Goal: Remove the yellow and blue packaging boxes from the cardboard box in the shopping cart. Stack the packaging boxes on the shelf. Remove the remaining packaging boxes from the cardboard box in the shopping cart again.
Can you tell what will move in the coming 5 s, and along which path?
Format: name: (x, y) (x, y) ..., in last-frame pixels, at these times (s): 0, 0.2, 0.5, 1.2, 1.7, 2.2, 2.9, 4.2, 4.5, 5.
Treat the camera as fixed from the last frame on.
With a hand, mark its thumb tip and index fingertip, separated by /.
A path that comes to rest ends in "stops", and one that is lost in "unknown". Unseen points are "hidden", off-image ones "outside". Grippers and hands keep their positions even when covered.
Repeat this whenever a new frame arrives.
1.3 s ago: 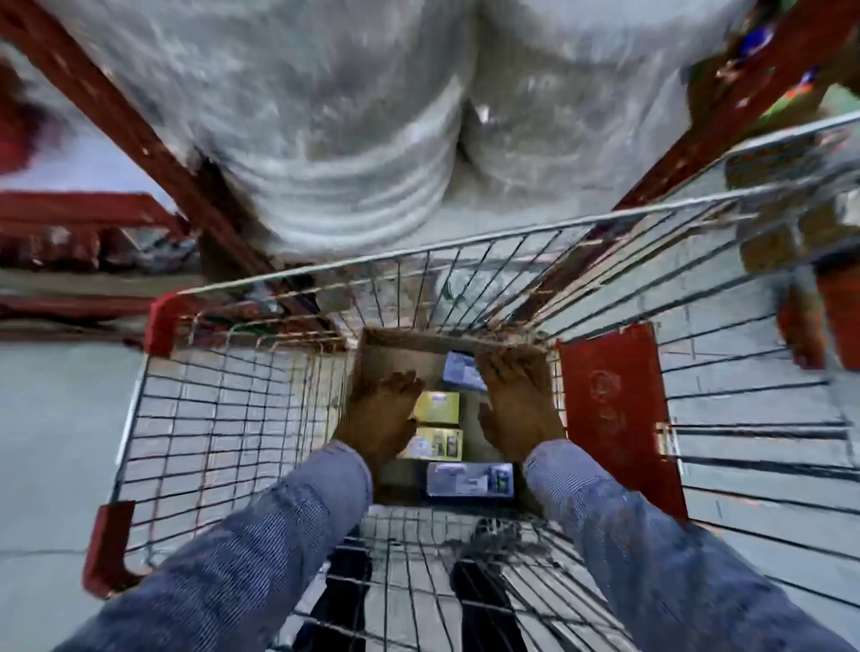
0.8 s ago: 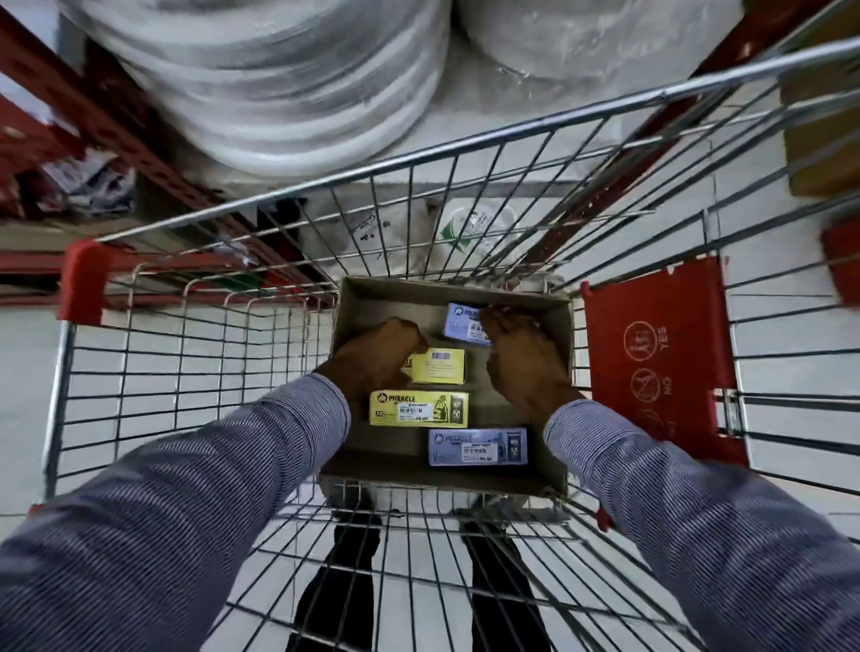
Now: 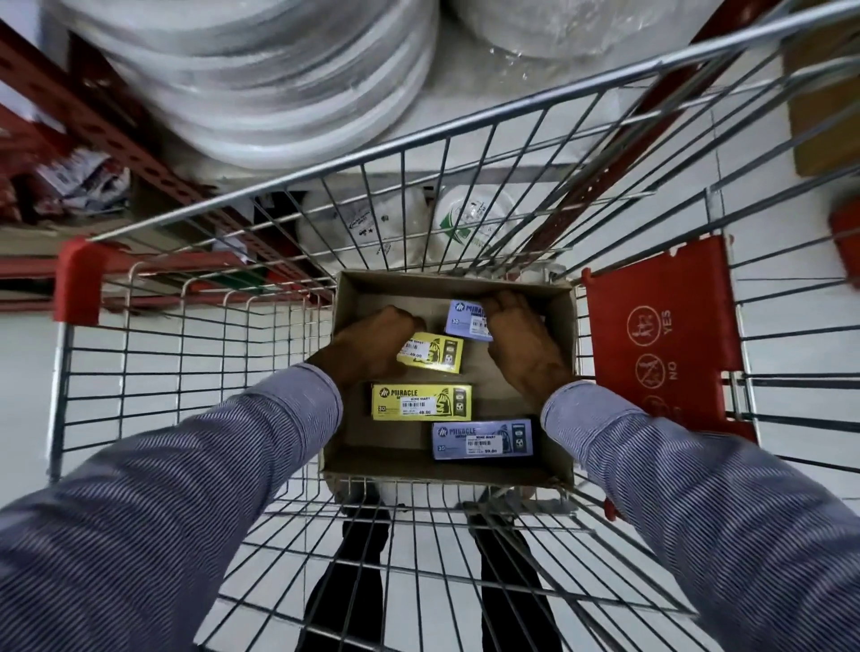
yellow packaging box: (426, 351) (421, 350) (312, 287) hidden hidden hidden hidden hidden hidden hidden
blue packaging box: (476, 321) (485, 319) (508, 189) hidden hidden hidden hidden hidden hidden hidden
yellow packaging box: (422, 402) (422, 402) (422, 402) (422, 402) (422, 402) (422, 402) (422, 402) (422, 402) (433, 398) (414, 331)
blue packaging box: (481, 440) (481, 440) (481, 440) (481, 440) (481, 440) (481, 440) (481, 440) (481, 440) (472, 440) (481, 392)
left hand: (406, 368)/(421, 335) (404, 379)/(413, 337) (278, 319)/(287, 278) unknown
right hand: (505, 340)/(485, 299) (500, 349)/(492, 306) (529, 261)/(527, 185) unknown

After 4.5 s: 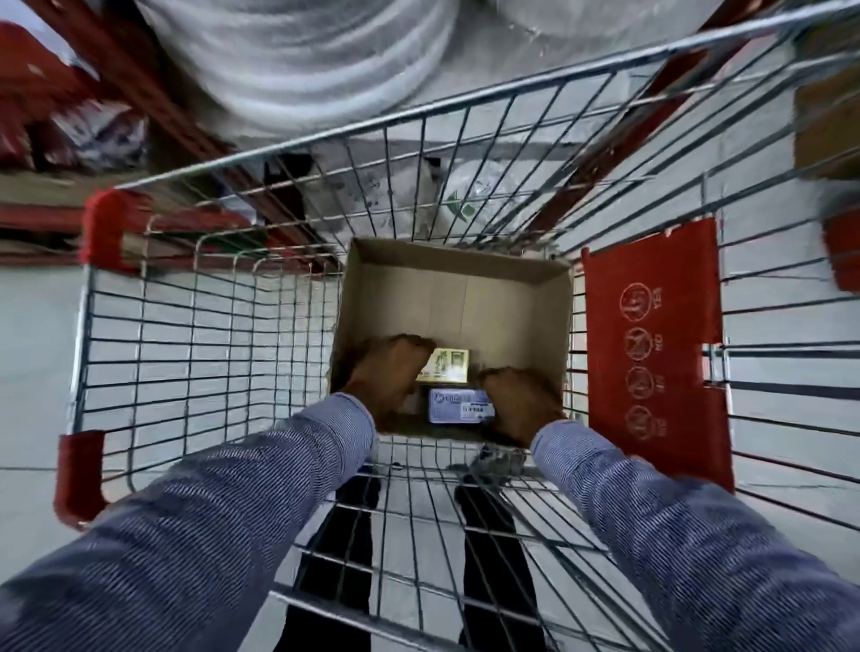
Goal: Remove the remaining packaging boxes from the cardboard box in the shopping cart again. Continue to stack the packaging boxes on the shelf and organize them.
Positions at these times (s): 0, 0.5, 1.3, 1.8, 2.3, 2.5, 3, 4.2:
yellow packaging box: (433, 364) (420, 287) hidden hidden hidden hidden hidden hidden
blue packaging box: (466, 406) (481, 358) hidden hidden hidden hidden hidden hidden
left hand: (406, 386)/(426, 350) (400, 322)/(425, 268) unknown
right hand: (487, 417)/(485, 395) (497, 394)/(494, 353) unknown

